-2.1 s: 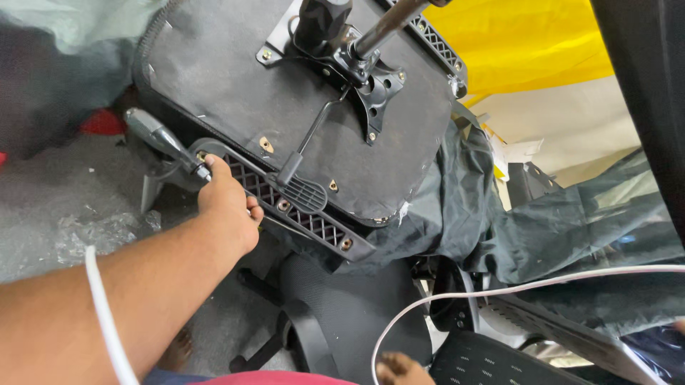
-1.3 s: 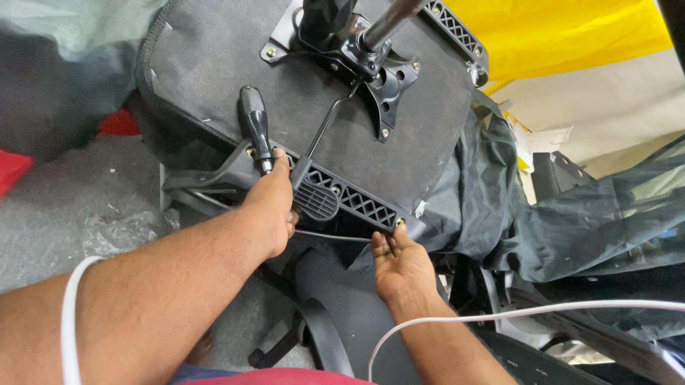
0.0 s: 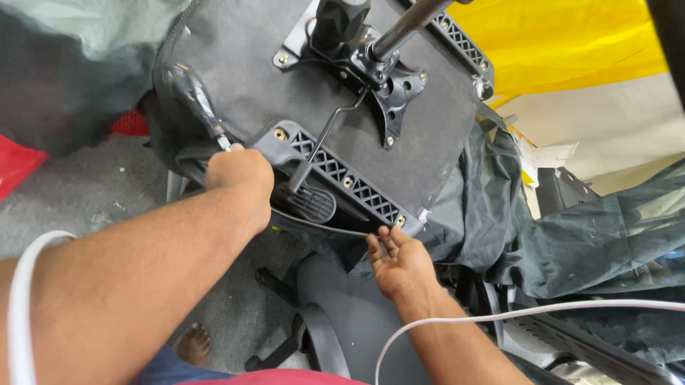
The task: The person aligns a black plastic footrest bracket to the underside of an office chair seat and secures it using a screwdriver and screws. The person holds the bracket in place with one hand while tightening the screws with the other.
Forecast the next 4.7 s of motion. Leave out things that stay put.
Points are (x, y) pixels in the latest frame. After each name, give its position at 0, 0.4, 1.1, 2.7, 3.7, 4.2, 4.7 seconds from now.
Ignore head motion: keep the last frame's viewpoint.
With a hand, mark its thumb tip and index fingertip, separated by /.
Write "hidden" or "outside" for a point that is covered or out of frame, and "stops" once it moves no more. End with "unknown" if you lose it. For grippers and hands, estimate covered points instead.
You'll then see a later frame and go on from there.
black plastic armrest bracket: (321, 160) (328, 172) (335, 173) (337, 161) (350, 199) stops
black-handled screwdriver: (211, 123) (228, 135) (238, 140) (238, 148) outside outside outside
left hand: (242, 152)/(251, 169) (246, 156)/(246, 168) (254, 156)/(259, 165) (242, 173)/(235, 185) unknown
right hand: (399, 229)/(393, 230) (399, 228)/(385, 231) (399, 219)/(380, 223) (301, 191)/(303, 210) outside outside outside

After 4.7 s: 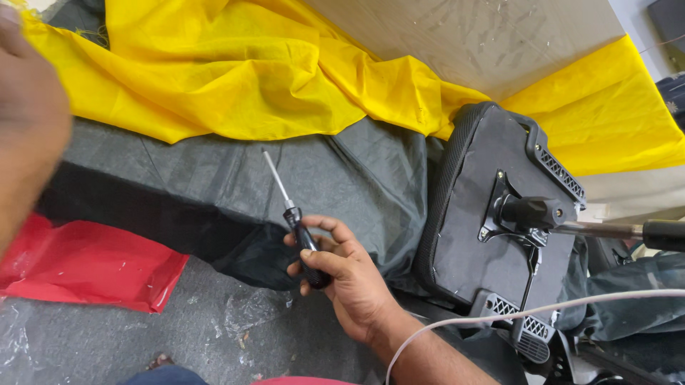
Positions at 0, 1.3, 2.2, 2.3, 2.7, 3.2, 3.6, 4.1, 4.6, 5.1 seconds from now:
black plastic armrest bracket: (503, 308) (503, 308) (489, 278) (488, 284) (465, 291) (463, 309) (468, 302) (489, 286) (492, 280) (493, 289)
black-handled screwdriver: (299, 229) outside (656, 358) (654, 352) (652, 355) (673, 372) (663, 365) (647, 357) (643, 354) (644, 352)
small brass screw: hidden hidden (629, 350) (628, 350) (627, 352) (652, 366) (642, 354) (629, 350) stops
left hand: (57, 42)/(41, 34) outside/(617, 383) (591, 333)/(584, 317) (586, 341)/(582, 320) (590, 346)/(587, 326) (596, 349)/(600, 332) (604, 347)/(600, 333) (599, 339)/(592, 325) (597, 349)/(599, 328) (593, 351)/(594, 332)
right hand: (307, 257)/(301, 224) (605, 377)/(592, 367) (622, 350)/(614, 344) (623, 346)/(616, 340) (620, 347)/(613, 342) (636, 356)/(642, 353) (633, 353)/(627, 346) (615, 347)/(613, 344) stops

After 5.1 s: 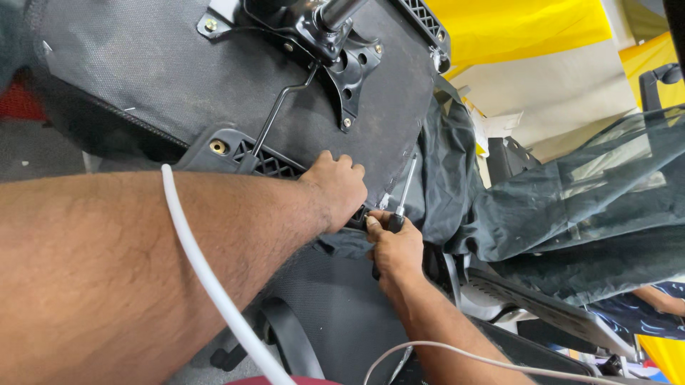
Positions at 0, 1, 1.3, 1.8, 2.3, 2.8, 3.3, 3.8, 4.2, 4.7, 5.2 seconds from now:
black plastic armrest bracket: (268, 164) (261, 144) (262, 147) (265, 144) (262, 142) (263, 141) (250, 148) (250, 146) (245, 142) (246, 145) (247, 137)
black-handled screwdriver: (396, 221) (393, 262) (400, 260) (398, 263) (397, 258) (391, 259) (393, 232) (392, 229) (393, 218) (403, 211) (401, 213)
small brass screw: (367, 216) (360, 206) (360, 206) (360, 206) (360, 206) (360, 206) (348, 211) (346, 209) (343, 207) stops
left hand: (333, 214)/(343, 196) (347, 202)/(355, 200) (343, 206)/(355, 209) (340, 205)/(352, 208) (332, 205)/(351, 207) (335, 204)/(347, 206) (323, 210)/(338, 209) (318, 208)/(336, 208) (316, 206)/(335, 206) (310, 204)/(343, 204) (319, 202)/(337, 201)
right hand: (369, 220)/(370, 217) (386, 265)/(397, 253) (392, 264)/(400, 250) (388, 267)/(401, 253) (386, 262)/(402, 250) (380, 265)/(397, 251) (397, 243)/(401, 228) (385, 255)/(393, 207) (397, 214)/(412, 208) (422, 191)/(433, 191) (428, 196)/(443, 220)

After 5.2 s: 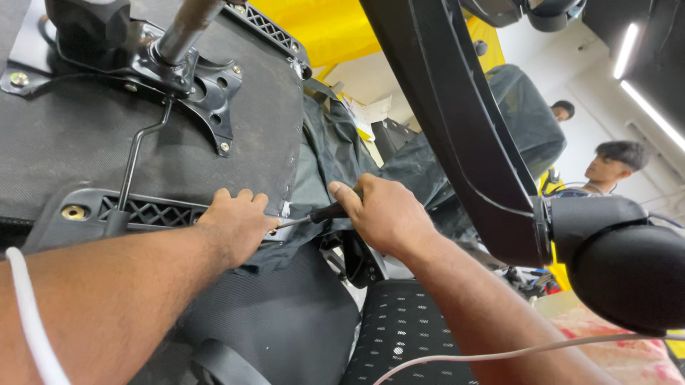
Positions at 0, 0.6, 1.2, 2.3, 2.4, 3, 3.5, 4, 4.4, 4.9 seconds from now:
black plastic armrest bracket: (146, 213) (149, 209) (154, 199) (147, 203) (144, 203) (163, 205) (161, 201) (152, 203) (158, 203) (148, 204)
left hand: (250, 238)/(269, 227) (249, 237)/(275, 224) (246, 225)/(259, 207) (233, 230)/(259, 217) (234, 230)/(261, 216) (240, 227)/(261, 215) (241, 224)/(261, 215) (239, 224)/(259, 213) (238, 226)/(261, 215) (233, 226)/(261, 211)
right hand: (337, 189)/(364, 201) (329, 183)/(361, 173) (345, 188)/(358, 183) (343, 195)/(360, 215) (335, 209)/(348, 204) (342, 194)/(381, 199) (341, 200)/(372, 205) (347, 191)/(364, 197) (353, 211)/(381, 229) (349, 208)/(368, 201)

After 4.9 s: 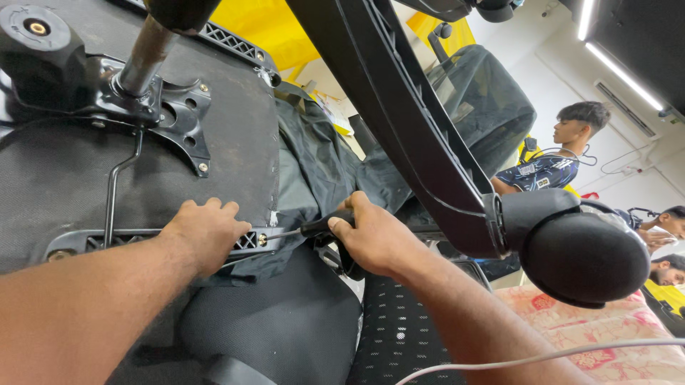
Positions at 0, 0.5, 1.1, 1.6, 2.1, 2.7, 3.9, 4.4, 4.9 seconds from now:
black plastic armrest bracket: (127, 240) (125, 245) (129, 240) (132, 244) (135, 237) (143, 226) (115, 227) (106, 228) (104, 239)
black-handled screwdriver: (315, 228) (313, 233) (313, 228) (311, 231) (314, 231) (319, 236) (299, 228) (293, 233) (293, 232)
left hand: (217, 250)/(244, 231) (211, 257)/(243, 233) (214, 254)/(244, 230) (216, 253)/(245, 232) (218, 253)/(242, 236) (230, 248)/(273, 224) (272, 244)/(274, 228) (263, 238)/(267, 234) (267, 237)/(273, 236)
right hand: (330, 218)/(348, 208) (326, 226)/(346, 211) (325, 207)/(341, 211) (318, 208)/(341, 194) (335, 214)/(364, 224) (335, 196)/(363, 243) (322, 222)/(355, 240) (314, 224)/(324, 223) (302, 229)/(317, 210)

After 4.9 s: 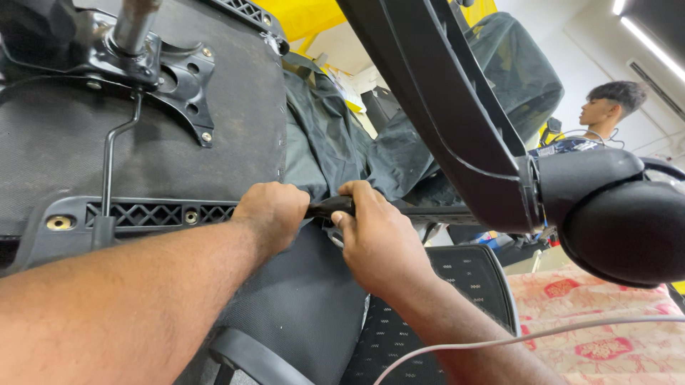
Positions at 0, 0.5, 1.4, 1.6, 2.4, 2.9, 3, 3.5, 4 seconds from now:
black plastic armrest bracket: (133, 214) (144, 213) (149, 212) (151, 209) (152, 207) (144, 208) (147, 209) (149, 211) (157, 215)
left hand: (290, 215)/(296, 214) (293, 215)/(298, 215) (296, 220)/(300, 217) (302, 221)/(300, 211) (304, 220)/(298, 218) (300, 224)/(300, 217) (297, 224)/(298, 217) (303, 221)/(299, 209) (303, 221)/(301, 213)
right hand: (329, 206)/(343, 187) (330, 211)/(338, 192) (313, 229)/(329, 193) (336, 209)/(352, 204) (331, 209)/(357, 217) (330, 207)/(343, 209) (307, 225)/(334, 178) (320, 224)/(324, 193) (316, 227)/(324, 195)

